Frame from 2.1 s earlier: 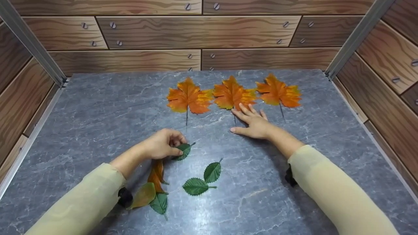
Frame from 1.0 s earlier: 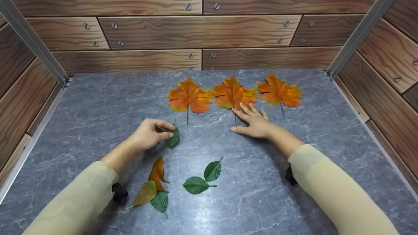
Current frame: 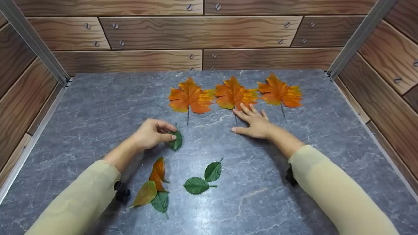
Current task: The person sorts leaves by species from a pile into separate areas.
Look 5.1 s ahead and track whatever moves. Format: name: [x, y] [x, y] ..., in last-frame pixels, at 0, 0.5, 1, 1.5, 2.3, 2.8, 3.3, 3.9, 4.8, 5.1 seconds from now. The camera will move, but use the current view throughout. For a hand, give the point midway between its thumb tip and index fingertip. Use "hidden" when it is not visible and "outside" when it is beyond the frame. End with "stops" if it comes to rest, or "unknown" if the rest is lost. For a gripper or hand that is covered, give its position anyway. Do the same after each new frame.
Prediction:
small green serrated leaf: [176, 140] [182, 146] [182, 145] [181, 145] [179, 148] stops
small green serrated leaf: [160, 202] [160, 202] [160, 202] [160, 202] [160, 202] [160, 202] [157, 203] [159, 202] [180, 159] [193, 146]
left hand: [184, 138] [191, 144] [191, 144] [187, 142] [180, 183] [172, 199] [170, 206] [170, 207] [192, 158] [200, 145]

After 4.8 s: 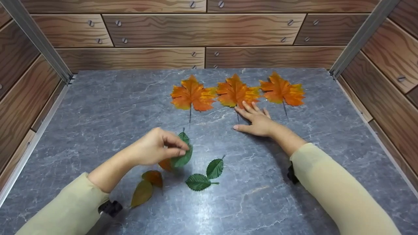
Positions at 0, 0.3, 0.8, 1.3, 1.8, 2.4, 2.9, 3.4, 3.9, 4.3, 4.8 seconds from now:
small green serrated leaf: [182, 156] [195, 143] [202, 139] stops
left hand: [194, 155] [202, 142] [208, 137] [210, 137] [209, 137] [208, 137] [207, 139] [203, 152] [203, 156] stops

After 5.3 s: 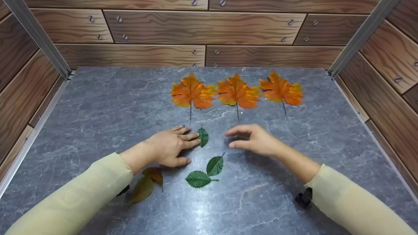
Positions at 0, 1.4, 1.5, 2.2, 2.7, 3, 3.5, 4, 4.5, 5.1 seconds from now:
small green serrated leaf: [215, 166] [215, 166] [216, 168] [221, 154] [226, 144] [229, 142] [228, 136] [222, 136] stops
right hand: [233, 143] [223, 166] [225, 166] [230, 151] [236, 138] [237, 135] [235, 132] [230, 133] stops

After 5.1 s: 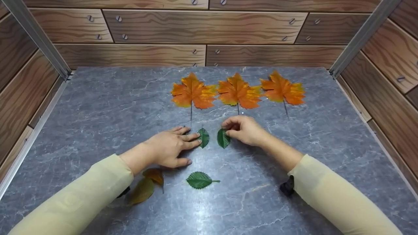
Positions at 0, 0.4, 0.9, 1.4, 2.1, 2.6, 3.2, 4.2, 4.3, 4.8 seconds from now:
small green serrated leaf: [199, 180] [199, 180] [199, 180] [199, 180] [200, 181] [206, 175] [228, 146] [243, 137] stops
right hand: [230, 133] [229, 137] [215, 169] [211, 179] [212, 181] [220, 175] [239, 145] [249, 132] stops

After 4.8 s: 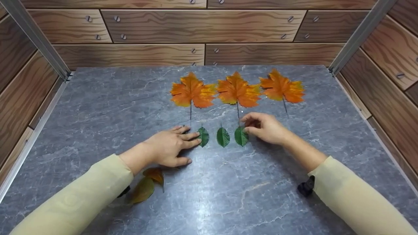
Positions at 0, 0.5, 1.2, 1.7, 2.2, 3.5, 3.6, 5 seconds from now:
small orange oval leaf: hidden hidden hidden [167, 163] [167, 163] [160, 118] [160, 117] [155, 114]
right hand: [248, 130] [249, 144] unknown

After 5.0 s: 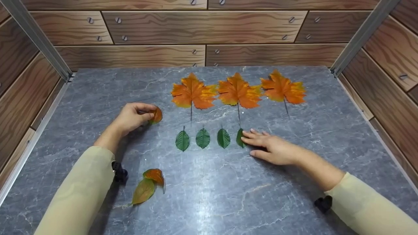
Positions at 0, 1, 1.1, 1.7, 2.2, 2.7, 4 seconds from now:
small orange-brown leaf: [154, 176] [154, 176] [154, 176] [154, 181] [157, 182] [159, 179] [157, 156]
yellow-green oval leaf: [144, 191] [144, 191] [144, 191] [141, 195] [142, 193] [142, 191] [149, 176]
left hand: [163, 115] [164, 161] [166, 169] [168, 176] [167, 179] [167, 176] [164, 158]

